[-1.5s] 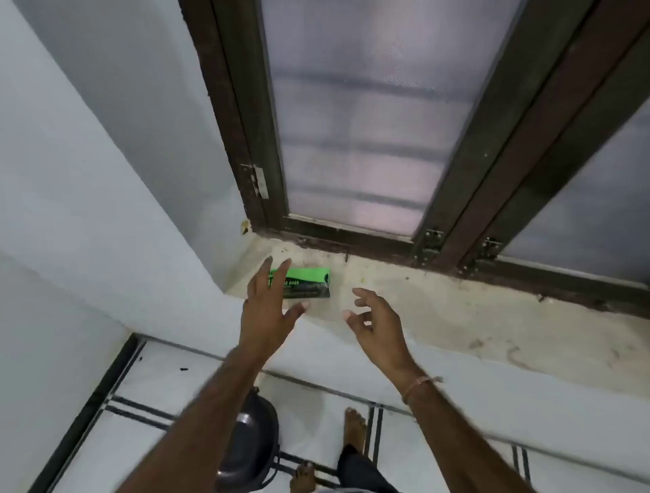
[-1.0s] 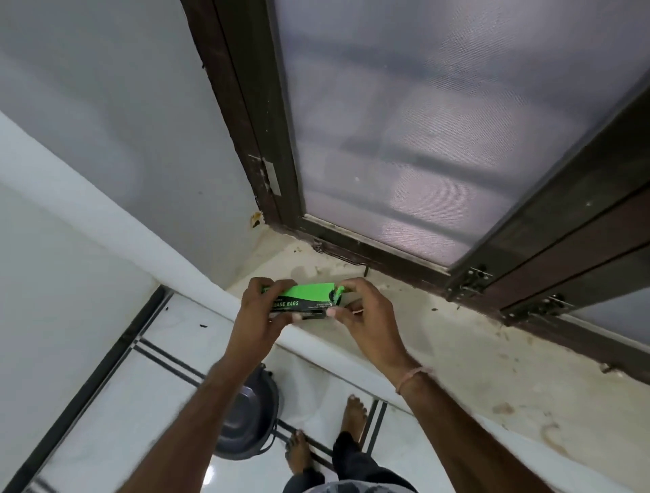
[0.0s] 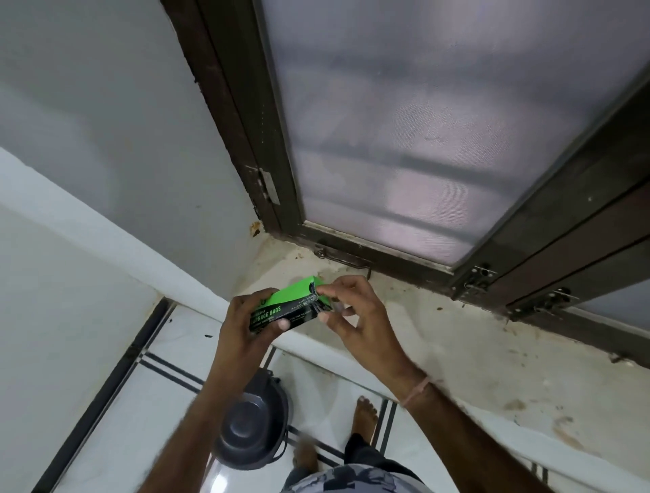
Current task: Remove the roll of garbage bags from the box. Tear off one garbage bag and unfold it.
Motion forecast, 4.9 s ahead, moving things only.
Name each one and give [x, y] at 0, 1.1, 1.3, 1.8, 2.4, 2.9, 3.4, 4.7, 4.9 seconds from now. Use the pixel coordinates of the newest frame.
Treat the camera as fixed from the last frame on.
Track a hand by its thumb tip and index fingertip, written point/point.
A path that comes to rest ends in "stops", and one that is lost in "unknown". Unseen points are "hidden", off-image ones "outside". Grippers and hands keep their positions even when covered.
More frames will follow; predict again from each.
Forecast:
green and black garbage bag box: [289, 305] [229, 367] [215, 375] [211, 395] [268, 343] [297, 302] [298, 293] [288, 299] [288, 299]
roll of black garbage bags: hidden hidden hidden hidden [318, 375] [377, 335] [368, 305] [228, 436] [217, 448]
single black garbage bag: hidden hidden hidden hidden hidden hidden hidden [270, 436] [256, 450]
left hand: [289, 322]/[282, 292] [221, 388]/[226, 346] [212, 393]/[221, 349] [208, 416]/[216, 366] [256, 338]/[279, 295] [284, 316]/[296, 283] [287, 317]/[281, 264] [230, 386]/[262, 385] [205, 401]/[246, 400]
right hand: [320, 313]/[317, 285] [282, 376]/[279, 350] [276, 380]/[275, 373] [259, 401]/[265, 365] [305, 369]/[307, 338] [391, 342]/[389, 331] [377, 311]/[378, 303] [256, 368]/[257, 377] [249, 395]/[255, 418]

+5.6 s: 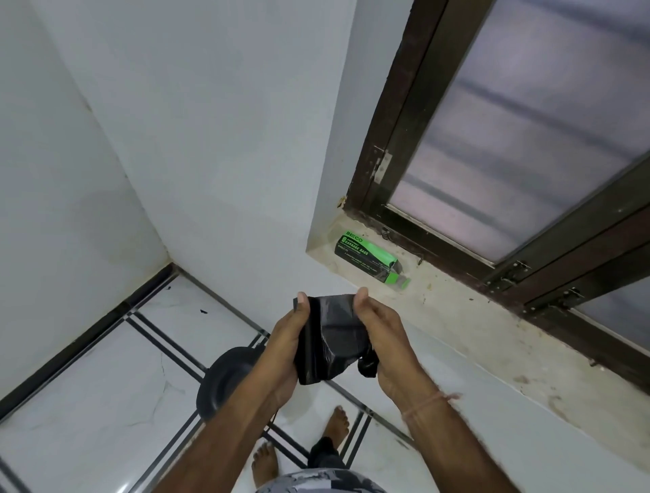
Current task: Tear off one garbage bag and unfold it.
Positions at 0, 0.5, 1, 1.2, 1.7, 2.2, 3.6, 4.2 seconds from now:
roll of black garbage bags: [307, 341] [312, 342] [311, 347] [310, 342] [309, 350] [313, 346] [320, 319] [399, 277]
single black garbage bag: [345, 335] [349, 342] [350, 346] [349, 341] [348, 348] [351, 347] [398, 349] [434, 319]
left hand: [303, 291]/[334, 307] [307, 294]/[339, 310] [306, 297]/[338, 313] [302, 294]/[336, 311] [314, 295]/[335, 314] [321, 299]/[335, 315] [302, 279]/[327, 289] [372, 254]/[385, 259]
right hand: [353, 291]/[335, 306] [343, 306]/[340, 326] [344, 308]/[334, 316] [358, 309]/[349, 316] [335, 311]/[334, 321] [337, 310]/[341, 331] [400, 291]/[388, 313] [412, 275]/[406, 268]

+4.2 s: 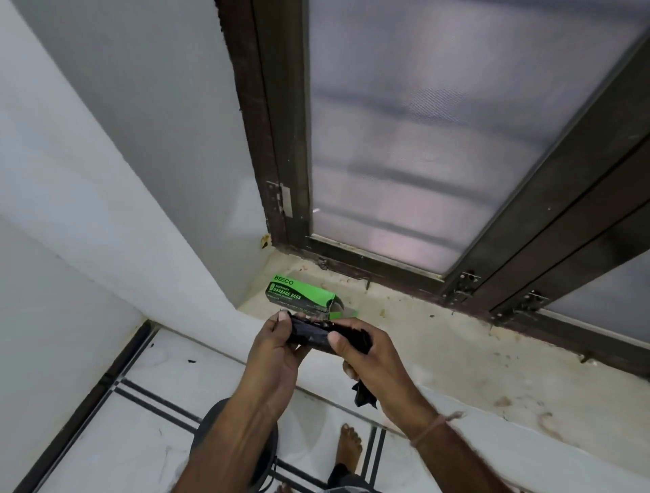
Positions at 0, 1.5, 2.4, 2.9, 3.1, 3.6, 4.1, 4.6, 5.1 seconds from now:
green and black garbage bag box: [302, 298] [328, 295] [335, 296] [326, 297] [328, 297] [333, 303] [338, 310] [330, 306] [315, 305]
roll of black garbage bags: [320, 335] [374, 296] hidden hidden hidden hidden hidden hidden hidden
single black garbage bag: [364, 384] [409, 338] [398, 319] [406, 324] [405, 321] [400, 313] [402, 324] [388, 328] [382, 341]
left hand: [287, 312]/[301, 317] [330, 312]/[329, 281] [334, 314]/[327, 284] [325, 312]/[321, 283] [326, 313]/[323, 282] [331, 318]/[331, 286] [336, 325]/[338, 293] [324, 322]/[327, 291] [313, 334]/[313, 286]
right hand: [329, 335]/[327, 322] [385, 292]/[378, 286] [370, 297]/[368, 273] [392, 280]/[377, 282] [377, 293]/[369, 277] [363, 308]/[368, 294] [368, 303]/[369, 305] [362, 309]/[361, 296] [366, 302]/[359, 304]

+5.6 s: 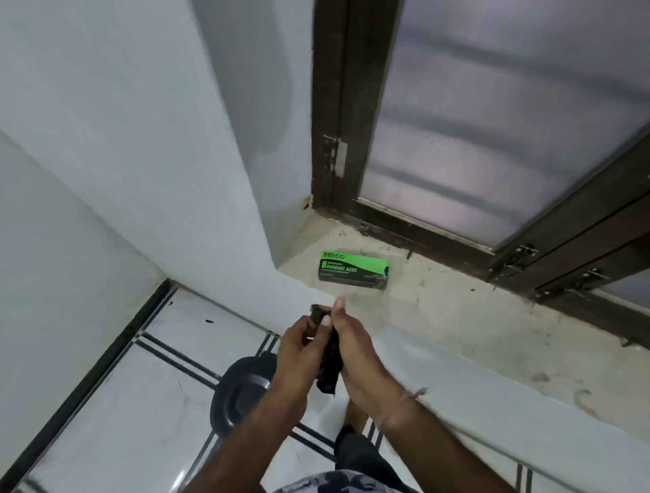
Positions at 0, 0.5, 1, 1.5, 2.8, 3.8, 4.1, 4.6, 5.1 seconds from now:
single black garbage bag: [327, 351] [96, 484] outside outside outside outside outside outside outside
left hand: [330, 316]/[336, 330] [77, 415]/[115, 430] outside outside outside outside outside outside outside
right hand: [336, 300]/[310, 314] [121, 417]/[120, 451] outside outside outside outside outside outside outside

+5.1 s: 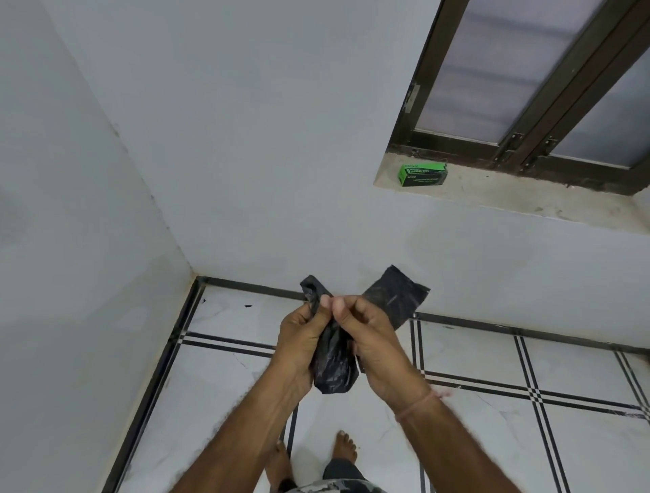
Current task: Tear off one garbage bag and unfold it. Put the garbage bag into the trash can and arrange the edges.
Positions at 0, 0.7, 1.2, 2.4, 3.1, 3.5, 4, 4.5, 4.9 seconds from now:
single black garbage bag: [340, 341] [338, 326] [356, 327] [371, 312] [326, 286] [305, 300] [299, 295] [295, 286] [313, 318]
left hand: [331, 298]/[342, 308] [287, 301]/[315, 309] [315, 294]/[338, 315] [319, 315]/[324, 322] [267, 260]/[302, 269] [247, 283]/[278, 299] [232, 267]/[264, 273] [239, 263]/[259, 272] [270, 301]/[285, 310]
right hand: [331, 303]/[326, 309] [379, 305]/[366, 302] [401, 293]/[383, 300] [415, 259]/[393, 267] [355, 236]/[341, 259] [331, 278]/[331, 298] [339, 248]/[323, 263] [330, 251]/[315, 269] [341, 298]/[329, 309]

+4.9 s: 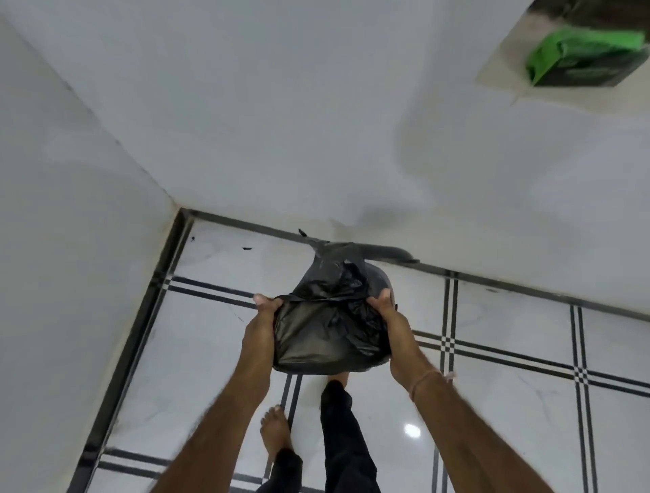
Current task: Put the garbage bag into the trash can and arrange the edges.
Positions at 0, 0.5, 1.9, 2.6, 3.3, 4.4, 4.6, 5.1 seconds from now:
single black garbage bag: [331, 320] [357, 321] [360, 305] [356, 301] [356, 286] [354, 293] stops
left hand: [261, 293]/[286, 302] [321, 296]/[331, 314] [357, 283]/[354, 270] [342, 274]/[342, 276] [324, 267]/[321, 274] [308, 298]/[308, 299] [307, 298]/[308, 300] [300, 303]/[302, 301]
right hand: [379, 291]/[356, 301] [399, 308]/[379, 324] [387, 283]/[380, 284] [384, 272]/[381, 272] [395, 271]/[385, 282] [393, 321]/[391, 325] [394, 325]/[390, 334] [391, 332]/[386, 333]

